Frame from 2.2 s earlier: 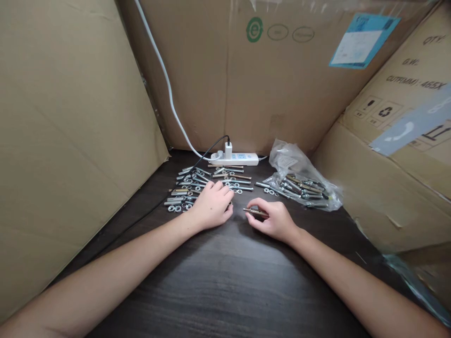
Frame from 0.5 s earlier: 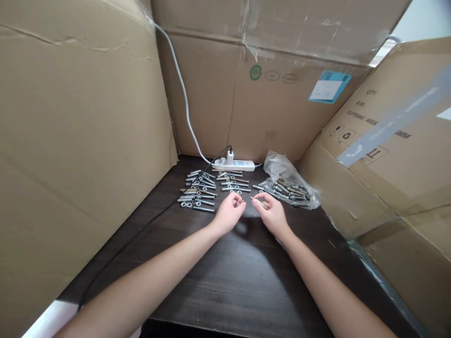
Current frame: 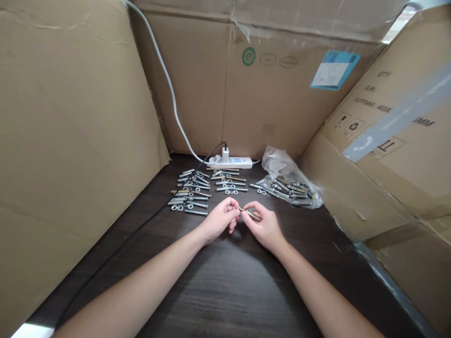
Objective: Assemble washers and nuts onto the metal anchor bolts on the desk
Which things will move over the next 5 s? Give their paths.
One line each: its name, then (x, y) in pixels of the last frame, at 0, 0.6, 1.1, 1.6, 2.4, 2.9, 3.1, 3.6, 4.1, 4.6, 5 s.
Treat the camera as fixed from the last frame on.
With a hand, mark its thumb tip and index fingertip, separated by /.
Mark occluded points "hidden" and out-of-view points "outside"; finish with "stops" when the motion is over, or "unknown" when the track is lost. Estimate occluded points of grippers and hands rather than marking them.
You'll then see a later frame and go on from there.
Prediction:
left hand: (242, 210)/(237, 210) (244, 209)/(240, 212) (245, 213)/(241, 212) (245, 218)/(241, 210) (244, 217)/(240, 212) (244, 214)/(240, 220) (243, 216)/(244, 213) (243, 213)/(241, 220) (240, 215)/(242, 213) (242, 219)/(245, 215) (243, 215)/(241, 220)

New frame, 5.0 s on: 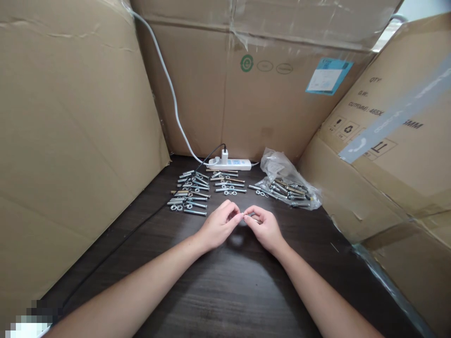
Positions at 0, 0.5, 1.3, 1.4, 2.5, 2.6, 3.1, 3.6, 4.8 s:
left hand: (242, 214)/(239, 219) (240, 219)/(243, 215) (238, 219)/(244, 213) (237, 217)/(242, 213) (242, 215)/(243, 217) (243, 215)/(243, 216) (239, 217)/(245, 211) (241, 214)/(241, 216) (238, 213)/(238, 217)

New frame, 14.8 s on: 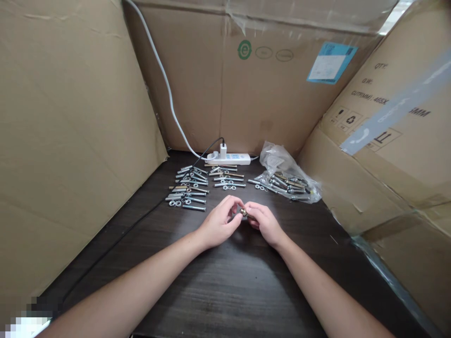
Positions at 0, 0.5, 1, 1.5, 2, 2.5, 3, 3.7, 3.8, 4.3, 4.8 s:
brass-tinted anchor bolt with sleeve: (249, 215) (251, 215) (250, 216) (251, 217) (249, 213) (247, 210) (248, 211) (240, 201) (240, 201) (282, 184) (281, 179)
brass-tinted hex nut: (243, 211) (245, 211) (244, 212) (245, 213) (244, 210) (241, 207) (242, 209) (232, 198) (232, 198) (275, 179) (274, 176)
left hand: (241, 216)/(245, 211) (241, 216)/(247, 211) (244, 218)/(246, 214) (241, 219)/(248, 214) (239, 216)/(245, 210) (240, 210)/(240, 210) (242, 215)/(242, 212) (234, 200)/(232, 201) (234, 200)/(232, 200) (241, 212)/(241, 210) (238, 214)/(241, 213)
right hand: (246, 208)/(247, 217) (248, 207)/(248, 218) (246, 208)/(248, 219) (247, 207)/(247, 219) (247, 207)/(246, 213) (247, 211)/(246, 212) (249, 209)/(249, 215) (248, 204)/(251, 209) (249, 204)/(251, 210) (285, 184)/(283, 193) unknown

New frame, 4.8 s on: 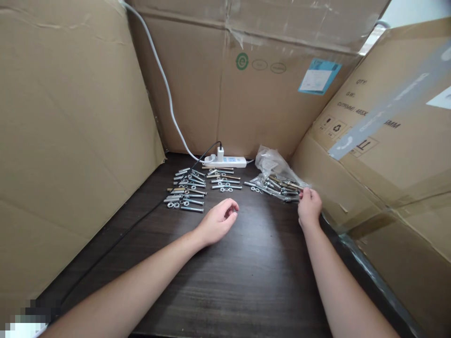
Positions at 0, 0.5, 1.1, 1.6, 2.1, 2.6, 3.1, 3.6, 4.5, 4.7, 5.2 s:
silver anchor bolt: (192, 209) (192, 209) (192, 209) (192, 209) (193, 211) (193, 212) (194, 211) (236, 212) (243, 205) (242, 204) (237, 206)
silver metal sleeve: (173, 200) (173, 200) (173, 200) (173, 200) (173, 200) (170, 206) (172, 212) (217, 218) (228, 203) (233, 203) (232, 202)
silver hex nut: (170, 205) (170, 205) (170, 205) hidden hidden hidden (170, 217) (216, 228) (233, 227) stops
silver washers: (176, 206) (176, 206) (176, 206) (176, 206) (176, 206) (176, 206) (178, 215) (222, 229) (240, 230) stops
left hand: (236, 215)/(238, 214) (234, 216)/(238, 215) (233, 218)/(239, 215) (184, 197)/(187, 199) (166, 205)/(172, 200) (167, 209)/(173, 207) (167, 219)/(182, 210) (211, 223)/(222, 219) (230, 206)/(234, 204) (230, 206)/(231, 203) (229, 203)/(227, 199)

